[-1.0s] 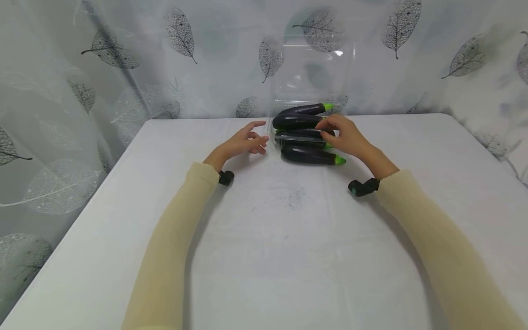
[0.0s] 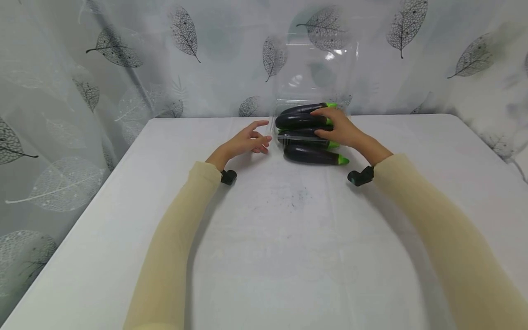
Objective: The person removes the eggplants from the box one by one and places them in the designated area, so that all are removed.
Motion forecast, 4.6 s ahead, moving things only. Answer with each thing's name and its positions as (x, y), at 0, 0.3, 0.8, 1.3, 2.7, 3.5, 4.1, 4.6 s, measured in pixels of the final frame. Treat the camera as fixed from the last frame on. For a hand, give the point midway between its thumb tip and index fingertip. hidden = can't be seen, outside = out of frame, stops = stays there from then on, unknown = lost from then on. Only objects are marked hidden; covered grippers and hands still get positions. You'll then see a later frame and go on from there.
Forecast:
right hand: (317, 123) (315, 122) (318, 121) (320, 121) (322, 120) (321, 126) (323, 128) (329, 136)

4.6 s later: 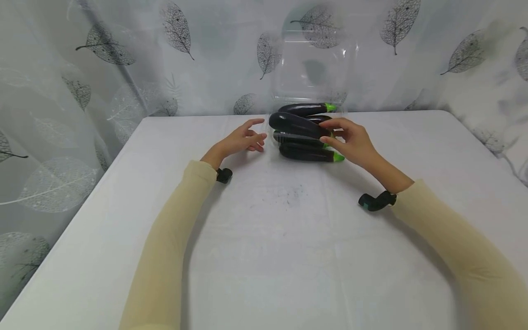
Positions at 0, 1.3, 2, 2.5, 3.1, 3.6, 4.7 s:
dark purple eggplant with green stem: (297, 126) (303, 161) stops
right hand: (323, 134) (325, 160) (326, 167) (326, 166) (325, 163) (324, 151) (321, 133)

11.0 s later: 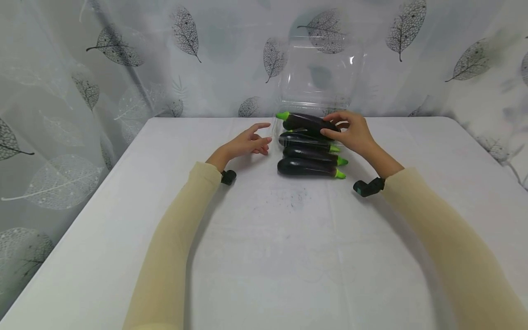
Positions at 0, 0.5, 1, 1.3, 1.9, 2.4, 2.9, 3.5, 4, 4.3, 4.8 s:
dark purple eggplant with green stem: (309, 123) (309, 122) (309, 125) (310, 127) (311, 140) (309, 152) (309, 164) (308, 175) (309, 181) stops
right hand: (325, 125) (327, 125) (329, 129) (330, 131) (332, 144) (330, 155) (330, 165) (327, 174) (326, 180) stops

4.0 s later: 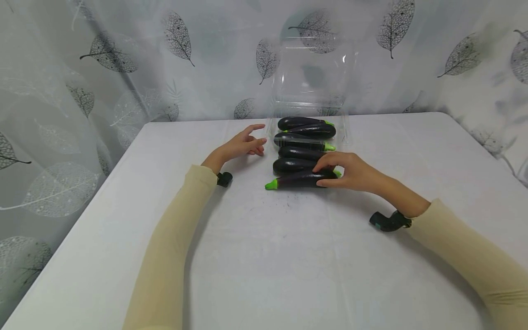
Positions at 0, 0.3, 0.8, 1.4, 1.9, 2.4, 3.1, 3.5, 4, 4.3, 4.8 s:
right hand: (320, 179) (320, 180) (320, 180) (321, 177) (322, 168) (324, 152) (323, 139) (318, 132) stops

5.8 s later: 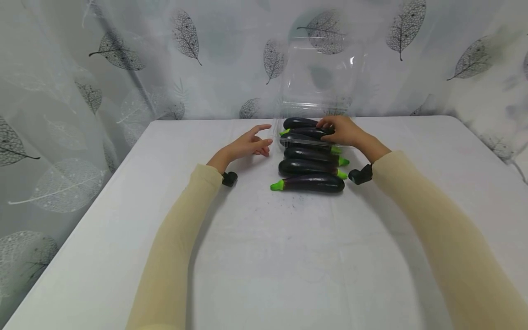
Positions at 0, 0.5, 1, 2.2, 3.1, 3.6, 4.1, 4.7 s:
right hand: (322, 132) (322, 132) (322, 131) (322, 128) (323, 127) (325, 128) (327, 133) (328, 145)

